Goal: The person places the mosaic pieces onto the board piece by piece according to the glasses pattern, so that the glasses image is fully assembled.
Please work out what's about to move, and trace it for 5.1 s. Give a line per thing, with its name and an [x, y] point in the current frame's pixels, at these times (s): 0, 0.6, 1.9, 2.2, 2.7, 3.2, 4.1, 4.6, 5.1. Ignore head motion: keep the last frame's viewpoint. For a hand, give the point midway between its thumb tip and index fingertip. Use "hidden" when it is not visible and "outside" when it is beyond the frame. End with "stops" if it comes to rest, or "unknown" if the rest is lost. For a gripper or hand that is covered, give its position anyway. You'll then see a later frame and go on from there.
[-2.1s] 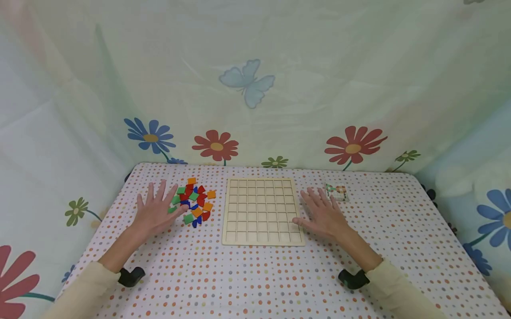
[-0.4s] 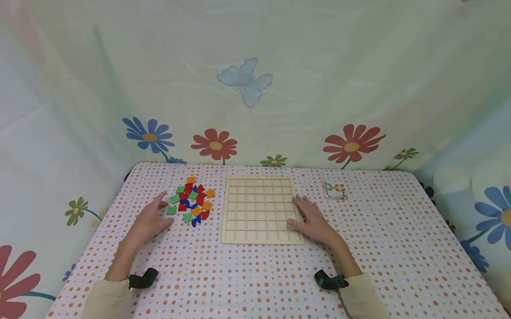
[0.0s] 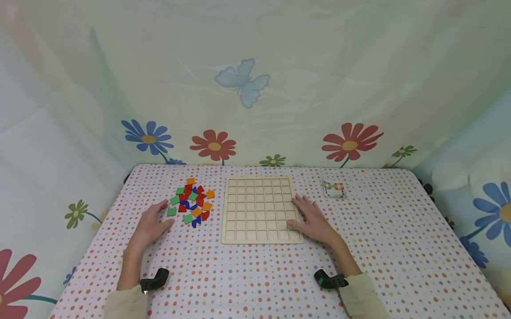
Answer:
blue semicircle tile: [194, 224] [194, 224] [195, 225] [194, 224] [236, 232] [238, 234] [243, 237] stops
left hand: [182, 209] [183, 208] [206, 230] [206, 229] [248, 233] [252, 237] stops

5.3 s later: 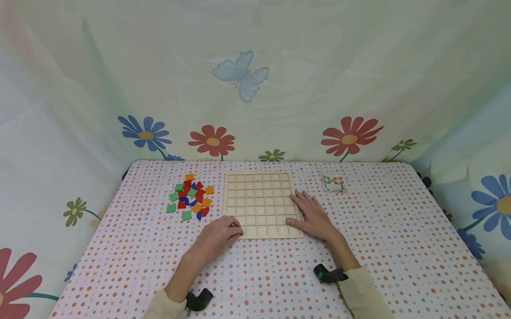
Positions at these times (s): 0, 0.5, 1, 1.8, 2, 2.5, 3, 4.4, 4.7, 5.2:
blue semicircle tile: [199, 216] [199, 216] [199, 216] [199, 216] [198, 217] [200, 214] [200, 217] [233, 220] stops
left hand: [253, 236] [254, 235] [254, 235] [212, 220] [211, 221] [212, 222] [218, 222] [237, 215] [204, 204] [201, 206]

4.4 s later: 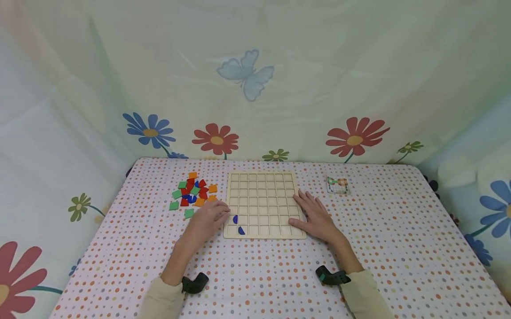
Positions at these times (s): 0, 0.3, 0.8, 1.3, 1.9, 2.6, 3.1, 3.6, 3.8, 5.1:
blue semicircle tile: [189, 199] [189, 201] [190, 203] [190, 204] [211, 207] [235, 210] stops
left hand: [240, 214] [207, 202] [204, 205] [203, 205] [224, 206] [249, 212] [251, 212] [210, 204] [197, 206] [220, 214]

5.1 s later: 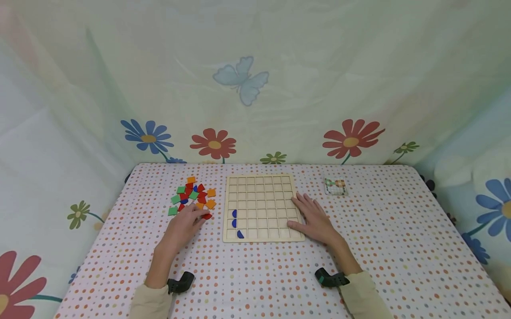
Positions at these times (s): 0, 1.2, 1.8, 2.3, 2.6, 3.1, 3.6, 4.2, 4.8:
red quarter-circle tile: [207, 216] [212, 212] [233, 203] stops
left hand: [219, 217] [228, 215] [248, 208] [248, 208] [247, 207] [247, 208] [246, 209] [196, 205] [183, 209]

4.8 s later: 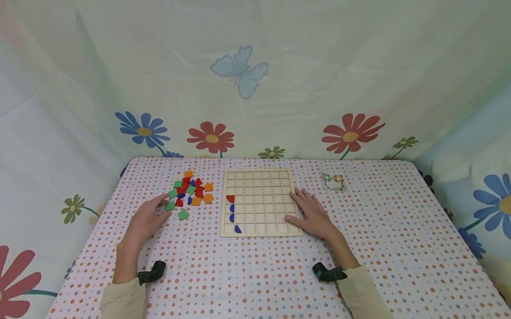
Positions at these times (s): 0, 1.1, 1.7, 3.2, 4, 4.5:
green square tile: [170, 206] [202, 197] [232, 190] stops
left hand: [180, 205] [214, 199] [243, 194] [186, 202] [192, 204] [188, 207]

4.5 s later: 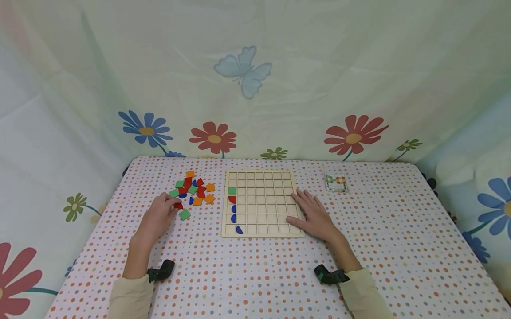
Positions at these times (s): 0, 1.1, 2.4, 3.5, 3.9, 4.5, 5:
red quarter-circle tile: [178, 206] [169, 201] [179, 199] [223, 178] [231, 182] stops
left hand: [190, 207] [186, 203] [197, 197] [236, 178] [243, 180] stops

